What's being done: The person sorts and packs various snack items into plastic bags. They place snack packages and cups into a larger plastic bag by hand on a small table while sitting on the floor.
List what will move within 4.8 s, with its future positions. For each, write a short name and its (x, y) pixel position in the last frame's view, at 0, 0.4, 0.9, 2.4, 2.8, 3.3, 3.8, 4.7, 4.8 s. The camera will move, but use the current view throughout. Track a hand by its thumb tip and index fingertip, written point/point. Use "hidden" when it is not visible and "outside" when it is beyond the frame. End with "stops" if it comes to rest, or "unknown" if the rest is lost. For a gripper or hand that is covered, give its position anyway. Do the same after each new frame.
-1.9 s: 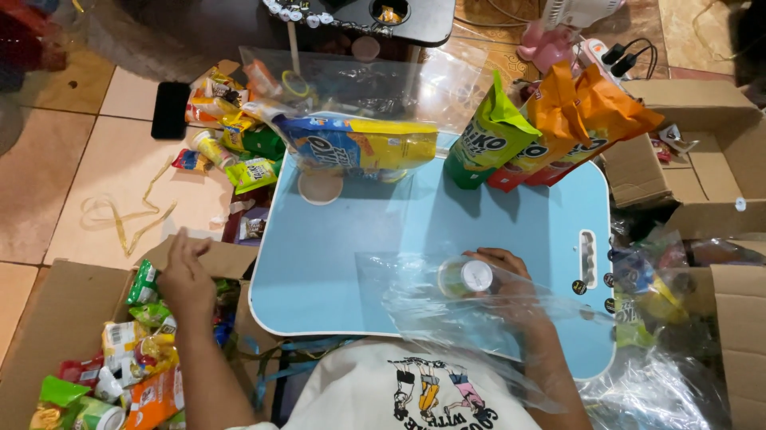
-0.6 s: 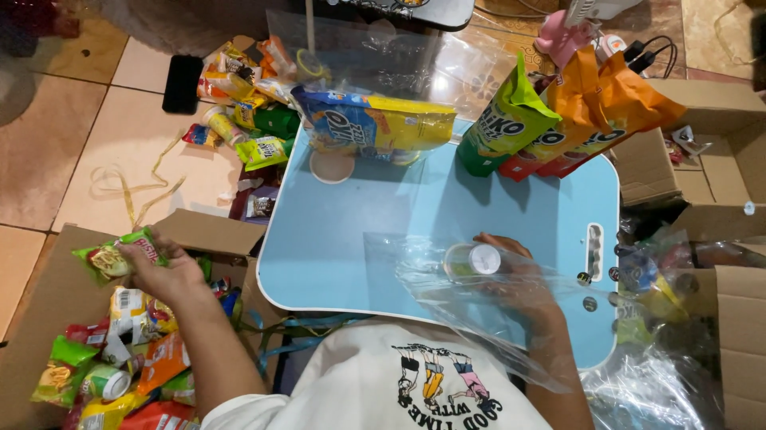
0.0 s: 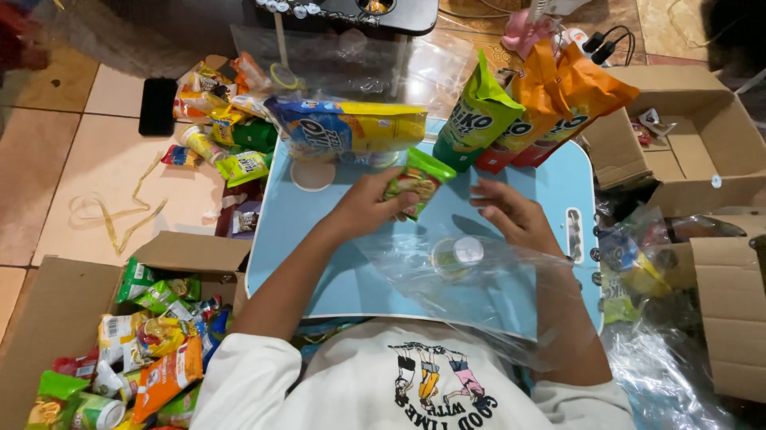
clear plastic bag: (461, 287) (461, 287) (455, 271) (447, 282) (441, 276) stops
small green snack packet: (418, 183) (572, 170) (486, 317) (402, 257) stops
small green snack packet: (162, 299) (162, 299) (162, 299) (162, 299) (162, 299) (162, 299) (166, 284) (311, 193) (374, 205)
orange and white snack packet: (168, 377) (168, 377) (168, 377) (168, 377) (168, 377) (162, 328) stops
left hand: (415, 199)/(417, 173) (399, 200)/(405, 159) (366, 293)/(389, 227) (278, 252)/(280, 231) (123, 359)/(38, 379) (191, 311)/(180, 307) (177, 294)/(154, 281) (304, 218)/(289, 213) (340, 215)/(342, 211)
right hand: (484, 211)/(477, 182) (581, 197)/(609, 182) (518, 351)/(513, 318) (491, 324)/(461, 290) (610, 361)/(610, 331) (651, 308)/(628, 296) (643, 349)/(650, 318) (554, 205)/(553, 208) (530, 205)/(530, 205)

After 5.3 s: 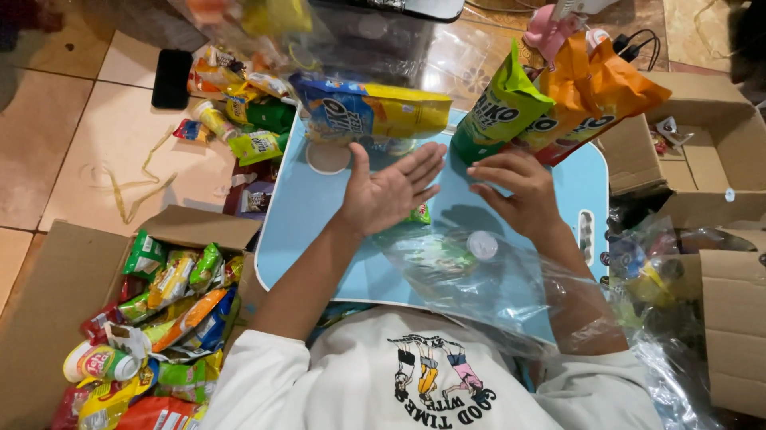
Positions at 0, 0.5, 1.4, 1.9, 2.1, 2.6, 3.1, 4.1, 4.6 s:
clear plastic bag: (491, 281) (491, 281) (491, 281) (491, 281) (491, 281) (491, 281) (491, 281) (489, 275) (501, 268)
small green snack packet: (415, 214) (415, 214) (415, 214) (409, 210) (403, 214) (429, 200) (689, 337) (494, 259) (446, 249)
left hand: (345, 145)/(434, 143) (378, 140)/(463, 182) (366, 150)/(448, 192) (416, 211)/(428, 184) (397, 226)/(411, 201) (421, 207)/(422, 183) (376, 318)/(412, 238) (407, 259)/(426, 229) (406, 254)/(421, 228)
right hand: (471, 181)/(470, 169) (423, 210)/(428, 188) (420, 196)/(413, 187) (428, 181)/(424, 181) (414, 217)/(409, 196) (441, 221)/(437, 183) (691, 344)/(711, 284) (525, 277)/(521, 271) (478, 248)/(479, 255)

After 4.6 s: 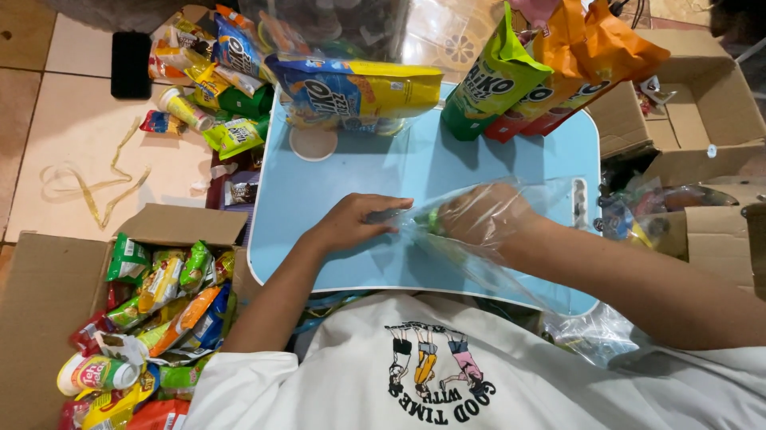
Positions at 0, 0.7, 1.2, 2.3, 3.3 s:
small green snack packet: (438, 221) (432, 216) (431, 217) (422, 221) (444, 209)
left hand: (398, 230)/(412, 201) (396, 219)/(407, 206) (395, 227)/(405, 212) (391, 234)/(402, 212) (226, 201)/(248, 195)
right hand: (470, 218)/(471, 225) (454, 235)/(460, 242) (447, 225)/(459, 238) (438, 243)/(430, 232) (562, 305)/(529, 276)

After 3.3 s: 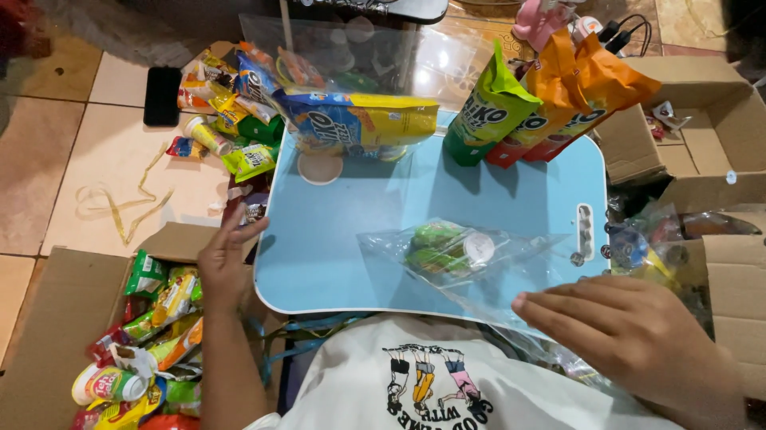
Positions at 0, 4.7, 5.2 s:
orange and white snack packet: (180, 344) (180, 344) (218, 299)
left hand: (238, 225)/(259, 219) (142, 337)/(170, 302) (229, 303)/(215, 290)
right hand: (552, 332)/(518, 303) outside (460, 405)/(463, 409)

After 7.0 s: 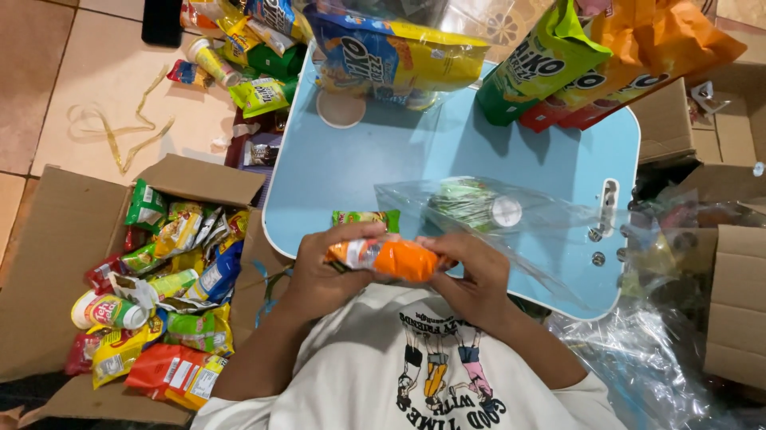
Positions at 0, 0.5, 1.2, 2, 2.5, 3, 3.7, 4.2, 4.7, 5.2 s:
orange and white snack packet: (385, 258) (418, 286) (509, 239) (484, 218) (472, 214) (450, 207) (434, 203) (413, 199) (424, 202) (434, 206)
left hand: (392, 279)/(380, 222) (396, 295)/(420, 252) (406, 222)/(430, 157) (426, 219)/(437, 196) (426, 219)/(434, 198) (425, 219)/(437, 189) (425, 220)/(438, 186) (427, 220)/(443, 185) (430, 223)/(446, 184) (421, 240)/(441, 171)
right hand: (417, 270)/(426, 240) (462, 330)/(478, 336) (546, 261)/(540, 226) (522, 231)/(518, 211) (509, 228)/(504, 208) (481, 232)/(469, 200) (471, 231)/(452, 192) (434, 220)/(416, 205) (434, 212)/(428, 207) (483, 242)/(476, 231)

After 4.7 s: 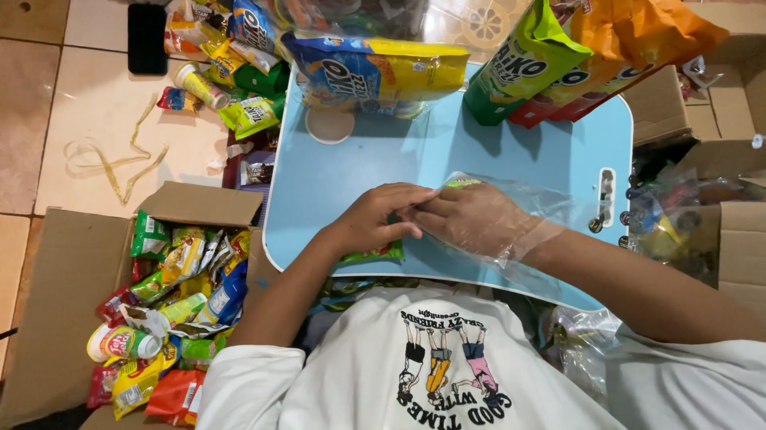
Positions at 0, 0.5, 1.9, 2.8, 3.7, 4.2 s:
clear plastic bag: (503, 227) (496, 237) (478, 233) (483, 223) (483, 226) (485, 234)
small green snack packet: (454, 224) (454, 224) (411, 213) (425, 213) (433, 212) (424, 223)
orange and white snack packet: (415, 211) (426, 213) (422, 195) (423, 196) (426, 194) (429, 199)
left hand: (422, 231)/(434, 191) (415, 249)/(429, 178) (417, 234)/(426, 175) (419, 228)/(423, 182) (421, 227)/(424, 177) (419, 254)/(428, 181)
right hand: (425, 220)/(419, 215) (479, 246)/(471, 234) (421, 228)/(416, 212) (475, 209)/(466, 193) (473, 232)/(461, 220) (445, 218)/(441, 218)

